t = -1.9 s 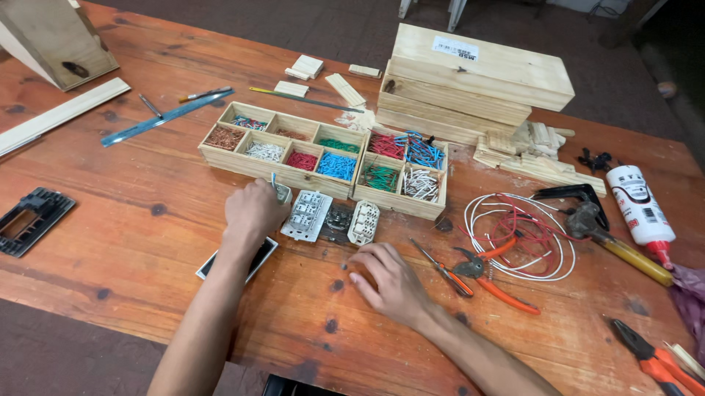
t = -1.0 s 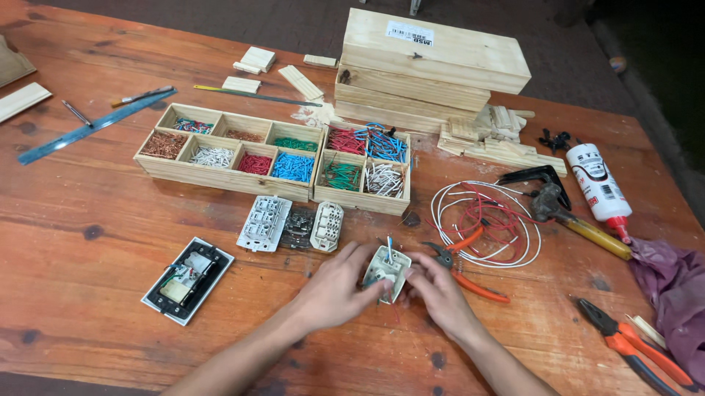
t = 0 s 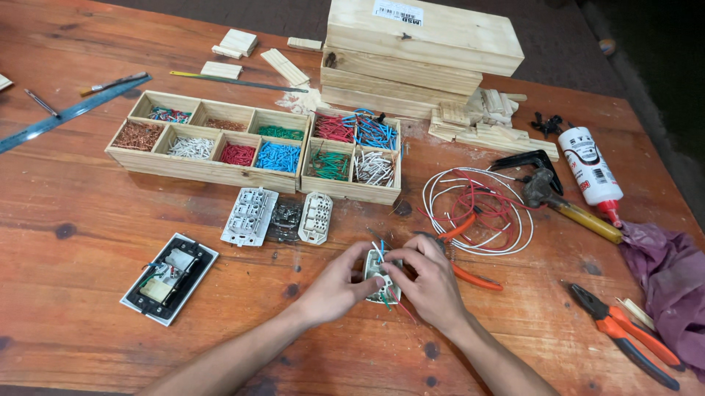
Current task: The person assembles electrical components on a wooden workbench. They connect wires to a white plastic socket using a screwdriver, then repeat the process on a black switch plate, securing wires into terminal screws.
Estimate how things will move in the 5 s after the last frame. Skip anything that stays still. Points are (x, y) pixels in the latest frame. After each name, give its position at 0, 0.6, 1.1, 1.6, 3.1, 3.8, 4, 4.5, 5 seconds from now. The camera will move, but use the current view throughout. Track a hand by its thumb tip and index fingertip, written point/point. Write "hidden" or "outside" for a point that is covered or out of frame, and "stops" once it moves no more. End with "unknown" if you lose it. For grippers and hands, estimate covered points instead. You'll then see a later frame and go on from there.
white plastic socket box: (381, 277) (374, 264) (367, 252) (366, 252) (369, 254) (372, 256) (371, 255) (367, 245) (367, 247)
short white wire: (378, 252) (390, 245) (379, 191) (382, 184) hidden hidden hidden hidden hidden
short blue wire: (382, 246) (369, 238) (359, 227) (358, 226) hidden (384, 212) (379, 212) (382, 184) (382, 143)
short red wire: (407, 312) (398, 294) (385, 274) (384, 274) (392, 284) (387, 282) (388, 282) (386, 272) (385, 274)
left hand: (383, 280)/(384, 256) (376, 267)/(375, 240) (366, 252)/(362, 225) (363, 249)/(362, 226) (366, 256)/(371, 231) (368, 259)/(374, 232) (367, 257)/(373, 231) (363, 246)/(362, 216) (363, 249)/(363, 225)
right hand: (385, 266)/(386, 259) (392, 257)/(392, 255) (393, 203)/(394, 201) (387, 193)/(387, 184) (365, 238)/(366, 235) (385, 220)/(384, 226) (389, 217)/(388, 228) (391, 193)/(393, 189) (383, 146)/(386, 144)

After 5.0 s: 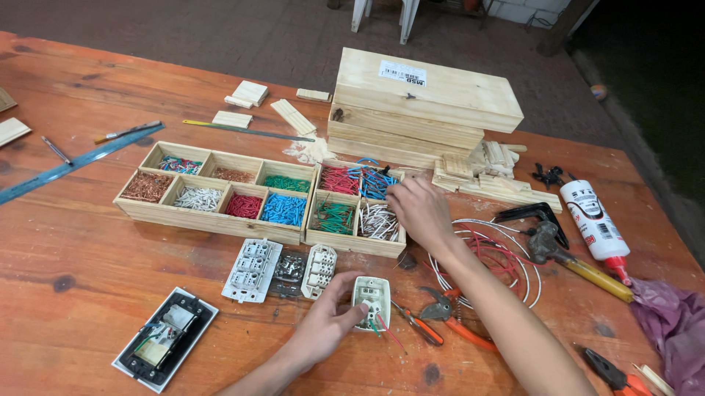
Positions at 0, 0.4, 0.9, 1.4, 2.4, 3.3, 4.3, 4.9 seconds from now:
white plastic socket box: (371, 304) (370, 306) (369, 311) (368, 311) (368, 311) (371, 311) (371, 314) (371, 319)
orange-handled screwdriver: (418, 323) (418, 323) (412, 321) (428, 319) (398, 299) (391, 310) (391, 315) (397, 307)
short red wire: (390, 333) (390, 334) (389, 342) (388, 343) (389, 341) (394, 343) (392, 344) (387, 351)
right hand: (388, 198)/(391, 196) (395, 261)/(395, 259) (421, 335)/(418, 324) (435, 333)/(441, 321) (400, 299)/(409, 276) (395, 298)/(394, 294) (393, 314)/(400, 306) (389, 305)/(394, 292)

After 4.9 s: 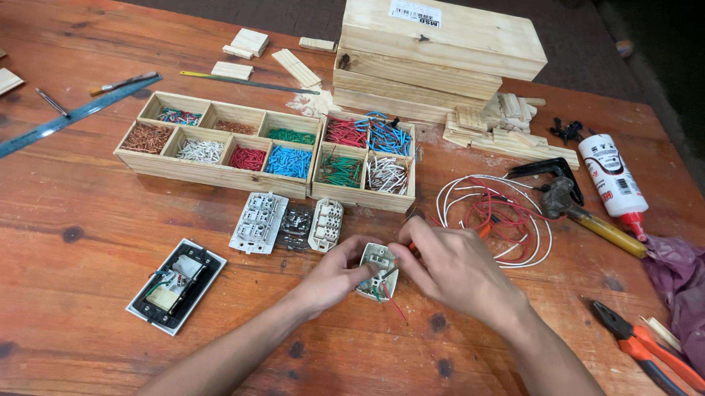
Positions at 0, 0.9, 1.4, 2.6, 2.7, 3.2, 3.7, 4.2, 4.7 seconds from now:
white plastic socket box: (378, 273) (378, 274) (378, 274) (376, 271) (374, 267) (363, 251) (379, 281) (384, 295) (384, 295)
orange-handled screwdriver: (405, 257) (405, 253) (406, 255) (456, 247) (459, 260) (406, 279) (414, 269) (408, 267) (403, 268)
short red wire: (394, 304) (394, 306) (395, 307) (394, 304) (390, 301) (378, 268) (387, 257) (377, 246) (368, 235)
left hand: (377, 269)/(382, 243) (377, 272)/(385, 244) (376, 273)/(385, 244) (373, 269)/(381, 245) (372, 265)/(378, 243) (364, 246)/(362, 223) (382, 277)/(379, 253) (382, 264)/(380, 251) (362, 242)/(363, 239)
right hand: (397, 255)/(403, 244) (395, 266)/(391, 238) (404, 260)/(392, 238) (453, 260)/(443, 238) (448, 266)/(441, 258) (381, 278)/(391, 292) (392, 265)/(388, 274) (383, 264)/(382, 267) (385, 240)/(372, 230)

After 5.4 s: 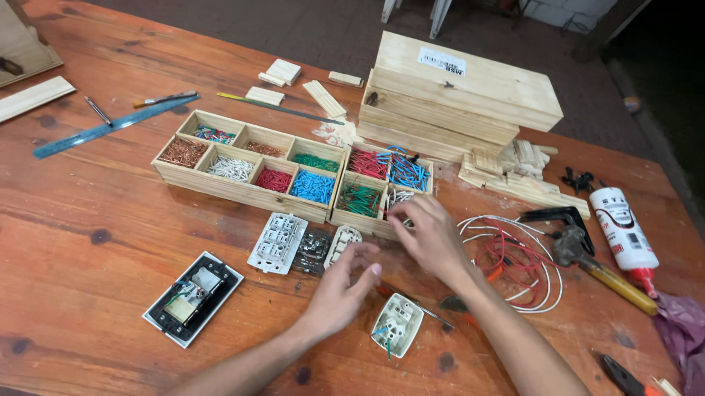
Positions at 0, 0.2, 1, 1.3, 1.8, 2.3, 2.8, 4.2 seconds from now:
orange-handled screwdriver: (412, 304) (412, 304) (412, 304) (409, 297) (427, 288) (421, 298) (411, 296) (390, 316)
short red wire: (384, 212) (369, 180) hidden hidden hidden hidden hidden hidden
left hand: (378, 267)/(378, 251) (380, 272)/(384, 266) (388, 295)/(386, 283) (368, 296)/(391, 284) (396, 289)/(405, 266) (421, 310)/(428, 290) (412, 307)/(418, 288) (377, 301)/(382, 285)
right hand: (388, 221)/(391, 219) (376, 187)/(380, 184) (421, 286)/(423, 283) (418, 312)/(425, 305) (416, 309)/(415, 300) (396, 356)/(410, 297) (390, 362)/(402, 297) (393, 361)/(400, 294)

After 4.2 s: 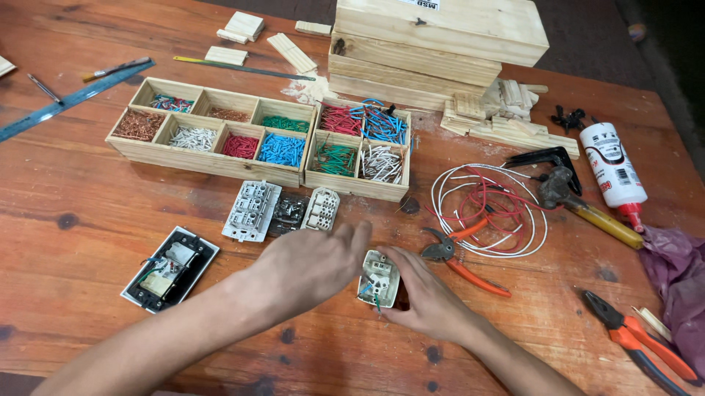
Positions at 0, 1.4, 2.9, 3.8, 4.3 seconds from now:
white plastic socket box: (379, 279) (384, 293) (389, 299) (388, 296) (383, 294)
left hand: (354, 259)/(359, 242) (375, 269)/(376, 276) (364, 300)/(388, 272) (372, 293)/(379, 277) (387, 265)/(398, 259)

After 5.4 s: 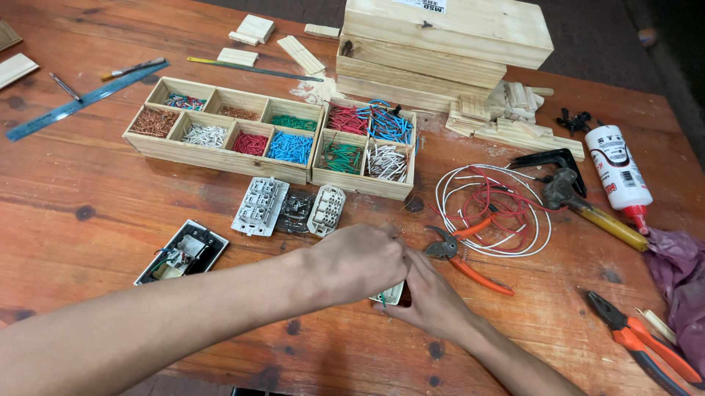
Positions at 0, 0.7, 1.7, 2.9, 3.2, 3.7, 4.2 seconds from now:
left hand: (376, 272)/(378, 278) (399, 258)/(405, 257) (413, 277)/(409, 257) (403, 277)/(401, 256) (410, 267)/(403, 258) (392, 254)/(406, 262) (408, 270)/(411, 252)
right hand: (375, 308)/(385, 256) (375, 311)/(388, 264) (398, 283)/(403, 282) (390, 278)/(391, 274) (384, 281)/(382, 262) (383, 279)/(390, 274) (375, 280)/(383, 263)

